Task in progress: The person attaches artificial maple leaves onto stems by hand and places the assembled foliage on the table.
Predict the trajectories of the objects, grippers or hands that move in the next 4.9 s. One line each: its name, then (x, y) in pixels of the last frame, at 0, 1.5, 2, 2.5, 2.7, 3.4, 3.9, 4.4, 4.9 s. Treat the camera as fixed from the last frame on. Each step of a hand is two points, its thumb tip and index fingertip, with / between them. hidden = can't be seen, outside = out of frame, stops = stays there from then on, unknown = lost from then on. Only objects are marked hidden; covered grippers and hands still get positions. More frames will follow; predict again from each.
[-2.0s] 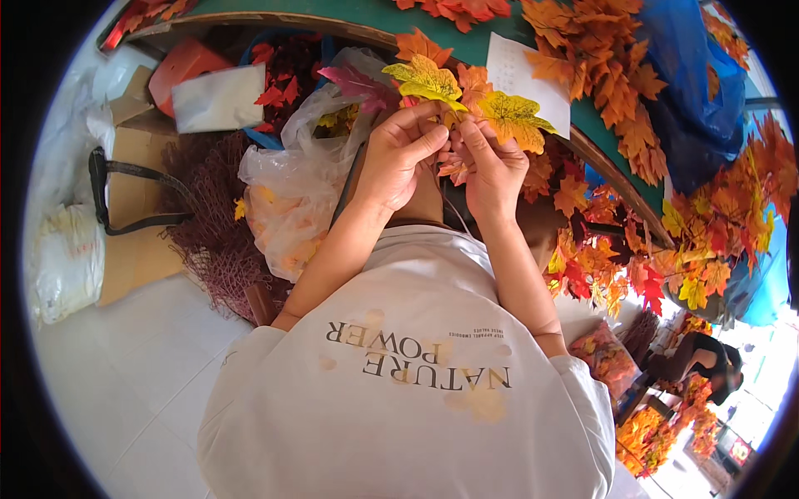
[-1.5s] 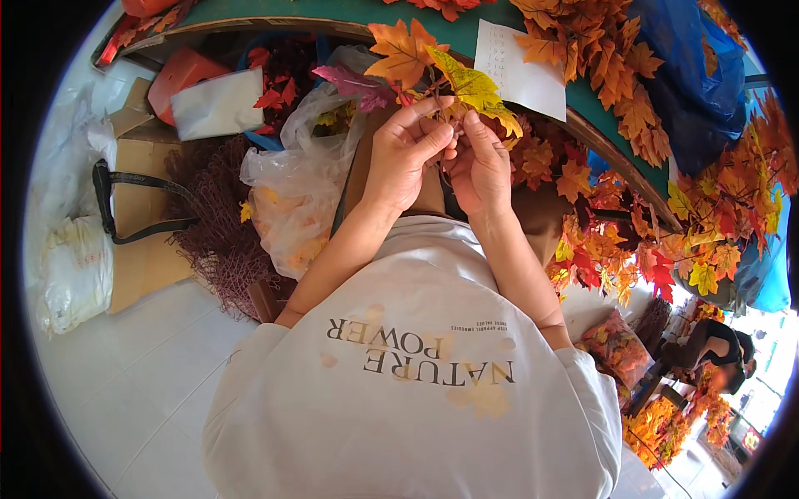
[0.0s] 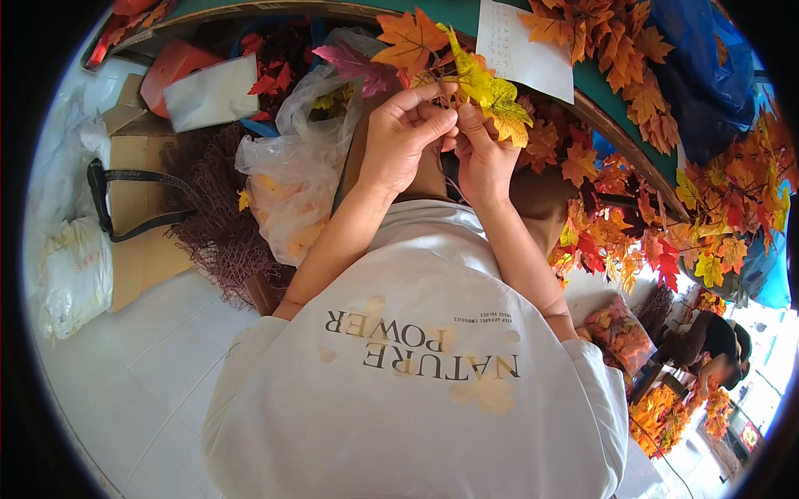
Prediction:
artificial maple leaf garland on a brown stem: (424, 75) (434, 76) (425, 76) (369, 55) (346, 52) (389, 72) (389, 71) (382, 73) (408, 82)
yellow-green maple leaf sprig: (487, 90) (485, 82) (475, 105) (408, 54) (370, 41) (389, 52) (379, 50) (385, 51) (426, 71)
left hand: (449, 112)/(451, 87) (454, 118)/(457, 91) (445, 122)/(446, 91) (380, 78)/(375, 59) (362, 71)/(352, 59) (360, 70)/(368, 68) (376, 71)/(381, 55) (368, 81)/(370, 69) (394, 112)/(400, 105)
right hand: (469, 105)/(463, 103) (470, 112)/(464, 110) (460, 120)/(456, 117) (425, 141)/(409, 128) (404, 155)/(403, 119) (430, 130)/(413, 116) (469, 106)/(439, 102) (428, 149)/(414, 132) outside

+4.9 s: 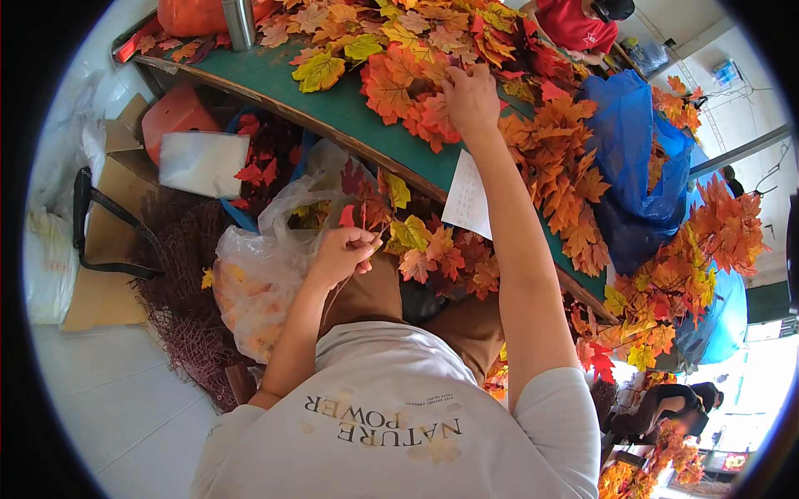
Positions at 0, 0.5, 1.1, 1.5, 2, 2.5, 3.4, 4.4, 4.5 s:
coral and orange maple leaf sprig: hidden (471, 77) (492, 83) (503, 66) (494, 111) (414, 213) (416, 216) (422, 226) (422, 226)
left hand: (372, 247)/(377, 241) (366, 240)/(371, 235) (371, 238)/(375, 229) (374, 236)/(377, 224) (376, 235)/(374, 221) (397, 241)/(395, 221) (401, 248)/(398, 228) (404, 249)/(404, 229) (404, 249)/(404, 230)
right hand: (451, 79)/(458, 76) (468, 92)/(470, 91) (507, 88)/(504, 85) (520, 76)/(515, 72) (488, 114)/(481, 108) (418, 233)/(416, 226) (416, 238)/(414, 230) stops

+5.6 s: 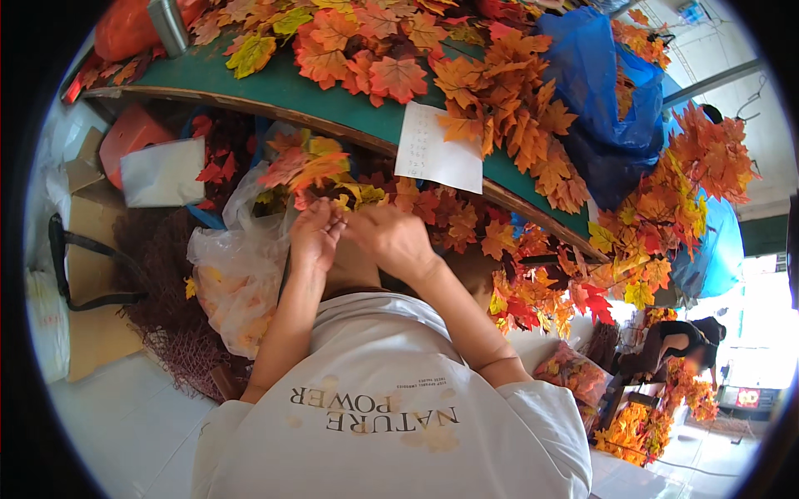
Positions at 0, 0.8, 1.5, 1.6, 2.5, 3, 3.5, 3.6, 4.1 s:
yellow-green maple leaf sprig: hidden (308, 145) (310, 142) (311, 143) (310, 140) (307, 158) (300, 163) stops
coral and orange maple leaf sprig: (306, 166) (291, 203) (293, 189) (293, 186) (298, 174) (313, 164) (316, 174) stops
tan-orange maple leaf sprig: (564, 187) (558, 181) (566, 182) (566, 184) (584, 157) (465, 177) (374, 188) stops
left hand: (327, 201)/(331, 202) (333, 211)/(335, 211) (330, 212)/(336, 204) (329, 212)/(335, 204) (332, 209)/(337, 200) (354, 212)/(357, 195) (365, 215)/(363, 197) stops
right hand: (365, 228)/(361, 206) (577, 170)/(577, 165) (585, 172)/(585, 164) (586, 173)/(586, 164) (600, 162)/(588, 156) (467, 185)/(463, 183) (388, 203)/(385, 194) stops

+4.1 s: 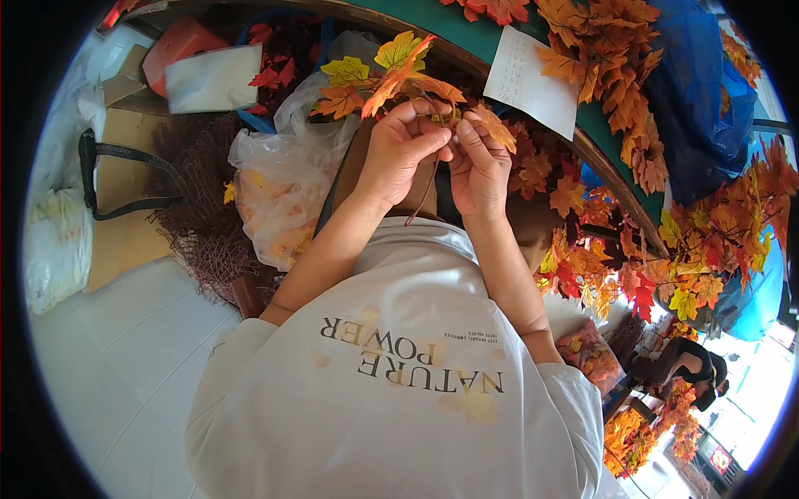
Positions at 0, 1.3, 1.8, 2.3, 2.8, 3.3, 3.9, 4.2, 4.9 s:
artificial maple leaf garland on a brown stem: (406, 94) (387, 87) (370, 92) (380, 87) (372, 81) (378, 85) (375, 78) (376, 71) (418, 67)
yellow-green maple leaf sprig: (377, 60) (362, 44) (337, 46) (363, 38) hidden hidden hidden hidden hidden
coral and orange maple leaf sprig: (395, 79) (343, 70) (326, 89) (350, 61) (344, 55) (345, 64) (333, 73) (333, 57) (362, 49)
tan-orange maple leaf sprig: (464, 107) (429, 88) (398, 93) (401, 100) (387, 100) (391, 94) (408, 86) (414, 85) hidden
dark burgundy and red maple leaf sprig: hidden hidden hidden outside outside outside hidden hidden (556, 18)
pink veined and orange maple leaf sprig: hidden hidden hidden hidden hidden outside outside outside (479, 61)
left hand: (447, 133)/(445, 111) (408, 110)/(410, 103) (379, 110)/(383, 106) (385, 116)/(388, 106) (360, 119)/(362, 108) (378, 117)/(384, 113) (378, 109)/(384, 106) (383, 111)/(386, 104) (429, 107)/(431, 95)
right hand: (468, 125)/(468, 114) (436, 148)/(434, 121) outside outside outside outside outside (508, 8)/(505, 9) (480, 107)/(482, 96)

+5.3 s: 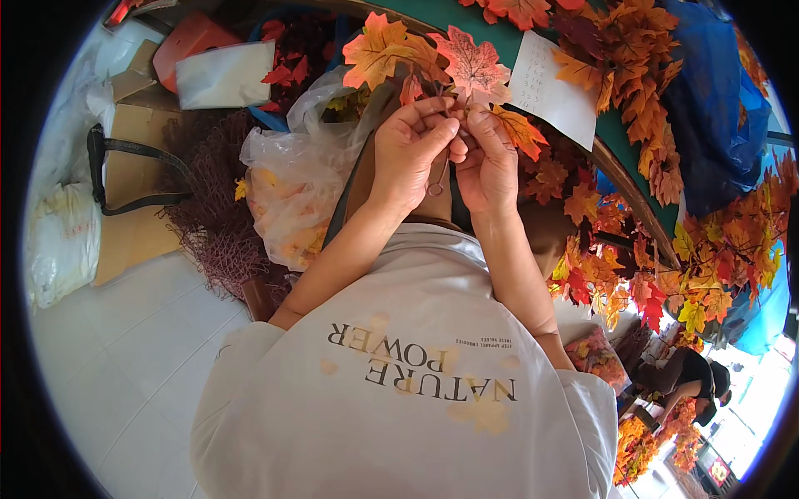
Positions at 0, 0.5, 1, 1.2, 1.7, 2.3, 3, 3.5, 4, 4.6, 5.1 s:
artificial maple leaf garland on a brown stem: (431, 85) (425, 88) (426, 83) (432, 68) (564, 155) (690, 445) (749, 277) (745, 269) (734, 310) (655, 329) (672, 305)
coral and orange maple leaf sprig: (381, 52) (375, 53) (379, 44) (386, 35) (493, 140) hidden hidden hidden hidden hidden hidden
pink veined and orange maple leaf sprig: (481, 81) (465, 81) (465, 87) (474, 81) (646, 152) hidden hidden hidden hidden hidden hidden
left hand: (453, 121)/(452, 103) (448, 122)/(450, 105) (443, 119)/(441, 102) (448, 113)/(450, 100) (530, 209)/(564, 159) (486, 224)/(491, 209) (436, 177)/(434, 166) (439, 167)/(439, 161) (421, 164)/(425, 159) (400, 159)/(404, 155) (421, 159)/(423, 157)
right hand: (481, 113)/(468, 110) (467, 120)/(465, 112) (460, 123)/(451, 122) (463, 136)/(461, 128) (605, 197)/(608, 188) unknown

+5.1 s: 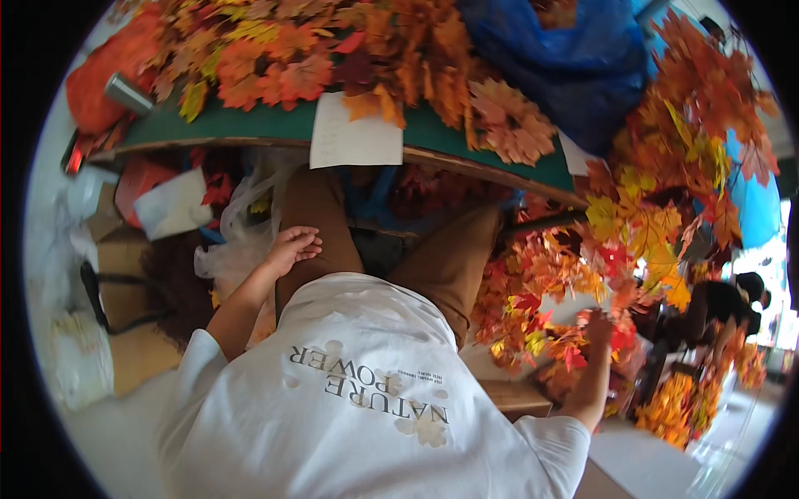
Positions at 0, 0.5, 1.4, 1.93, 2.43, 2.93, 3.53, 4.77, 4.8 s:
artificial maple leaf garland on a brown stem: (643, 249) (659, 180) (659, 180) (659, 180) (659, 180) (659, 180) (659, 180) hidden hidden
left hand: (311, 234)/(316, 231) (207, 268)/(211, 268) (232, 335)/(235, 332) (253, 377)/(256, 373) (266, 361)/(268, 362) (187, 325)/(190, 326) (320, 199)/(323, 188) (283, 251)/(288, 235) (271, 254)/(276, 238)
right hand: (593, 318)/(597, 312) (465, 248)/(461, 238) (428, 237)/(422, 232) (436, 231)/(429, 226) (430, 242)/(427, 238) (447, 231)/(447, 229) (473, 221)/(474, 220) (401, 235)/(409, 222) (401, 244)/(409, 232)

